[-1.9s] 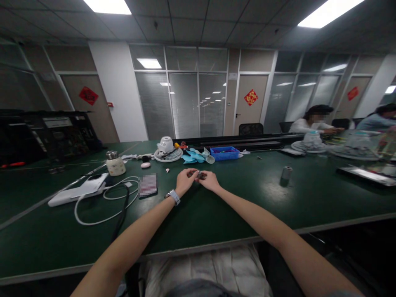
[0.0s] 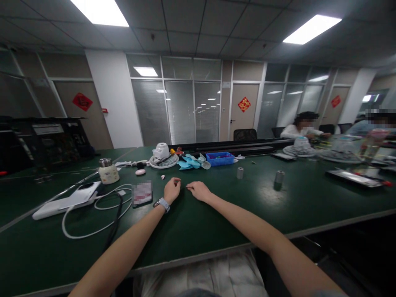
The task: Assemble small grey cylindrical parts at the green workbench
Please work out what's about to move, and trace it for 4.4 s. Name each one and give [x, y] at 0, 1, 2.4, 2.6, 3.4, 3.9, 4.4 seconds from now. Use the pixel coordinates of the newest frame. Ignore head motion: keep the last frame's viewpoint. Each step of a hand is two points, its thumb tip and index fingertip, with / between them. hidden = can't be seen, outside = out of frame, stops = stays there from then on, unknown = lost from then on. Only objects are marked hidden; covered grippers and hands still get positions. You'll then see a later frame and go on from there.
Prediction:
small grey metal cylinder: [240, 173] [240, 173] [193, 183] [192, 183] [241, 172] stops
left hand: [179, 182]/[179, 180] [182, 183]/[181, 181] [191, 174]/[189, 175] [184, 177]/[183, 177] [179, 184]/[177, 178] [175, 185]/[176, 179] [175, 186]/[178, 180]
right hand: [187, 189]/[183, 188] [241, 166]/[238, 165] [189, 189]/[189, 183] [188, 188]/[189, 183] [239, 173]/[245, 171] [188, 191]/[182, 191] [243, 165]/[240, 161]

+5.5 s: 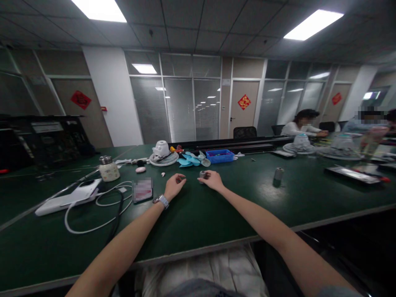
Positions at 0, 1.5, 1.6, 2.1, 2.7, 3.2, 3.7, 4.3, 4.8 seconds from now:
small grey metal cylinder: [203, 175] [241, 169] [240, 169] [240, 169] [240, 169] [240, 169] [200, 175] [194, 179] [204, 173]
left hand: [185, 180]/[184, 177] [184, 179]/[183, 177] [182, 178]/[182, 177] [182, 178]/[180, 177] [182, 179]/[181, 177] [183, 179]/[181, 177] [188, 176]/[187, 176] [192, 172]/[191, 172] [187, 180]/[187, 181]
right hand: [199, 179]/[202, 174] [237, 170]/[242, 168] [236, 168]/[245, 162] [189, 188]/[185, 186] [242, 164]/[240, 161] [236, 167]/[240, 163] [198, 177]/[201, 172] [189, 183]/[192, 177] [199, 175]/[202, 170]

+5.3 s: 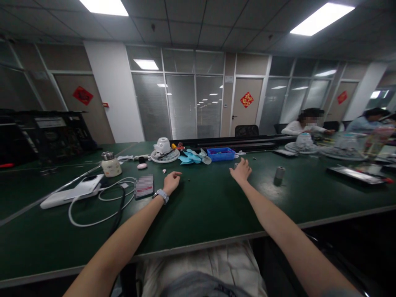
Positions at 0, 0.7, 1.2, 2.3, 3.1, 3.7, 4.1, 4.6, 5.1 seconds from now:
small grey metal cylinder: [238, 167] [238, 167] [238, 167] [214, 171] [197, 177] [209, 169] [238, 168] stops
left hand: [178, 177]/[180, 174] [177, 179]/[181, 176] [179, 178]/[181, 176] [185, 176]/[184, 176] [196, 172]/[195, 171] [189, 180]/[188, 179] [179, 176]/[181, 172] [178, 178]/[179, 174] [179, 180]/[180, 177]
right hand: [230, 168]/[239, 159] [219, 165]/[214, 163] [237, 162]/[234, 159] [211, 173]/[215, 169] [192, 182]/[194, 176] [205, 173]/[208, 167] [235, 170]/[240, 167] [188, 184]/[184, 179] [230, 161]/[226, 157]

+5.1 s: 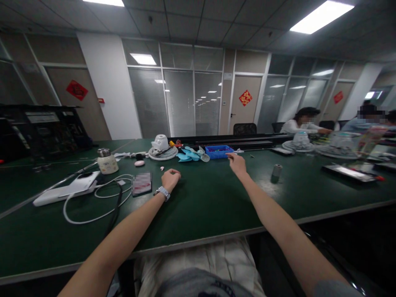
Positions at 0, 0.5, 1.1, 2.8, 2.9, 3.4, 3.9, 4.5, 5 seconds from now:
right hand: [229, 159]/[225, 154] [238, 160]/[234, 156] [232, 166]/[237, 164] [227, 165]/[230, 161] [233, 166]/[237, 163] [184, 182]/[181, 177] [230, 158]/[226, 155] [238, 160]/[235, 157] [238, 160]/[235, 156]

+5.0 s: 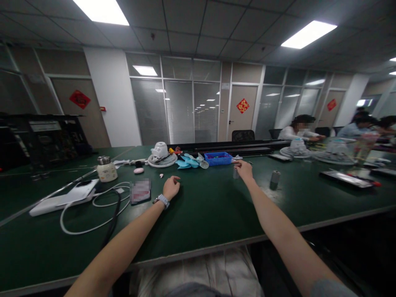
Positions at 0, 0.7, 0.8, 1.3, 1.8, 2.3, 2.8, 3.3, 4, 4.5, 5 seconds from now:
small grey metal cylinder: [236, 172] [236, 172] [236, 172] [236, 172] [236, 172] [197, 179] [195, 180] [193, 179] [234, 169] [234, 172] [234, 172]
left hand: [177, 183]/[179, 179] [177, 184]/[179, 180] [177, 184]/[179, 180] [177, 184]/[179, 180] [178, 184]/[179, 180] [190, 179]/[188, 178] [194, 176]/[192, 176] [189, 173]/[189, 172] [181, 178]/[181, 178] [176, 180]/[176, 177] [176, 180]/[178, 178]
right hand: [236, 167]/[233, 163] [237, 167]/[233, 162] [238, 167]/[233, 162] [236, 168]/[233, 162] [233, 171]/[237, 164] [193, 180]/[195, 175] [191, 184]/[193, 178] [190, 183]/[193, 179] [231, 169]/[235, 167] [187, 187]/[184, 182] [225, 166]/[220, 163]

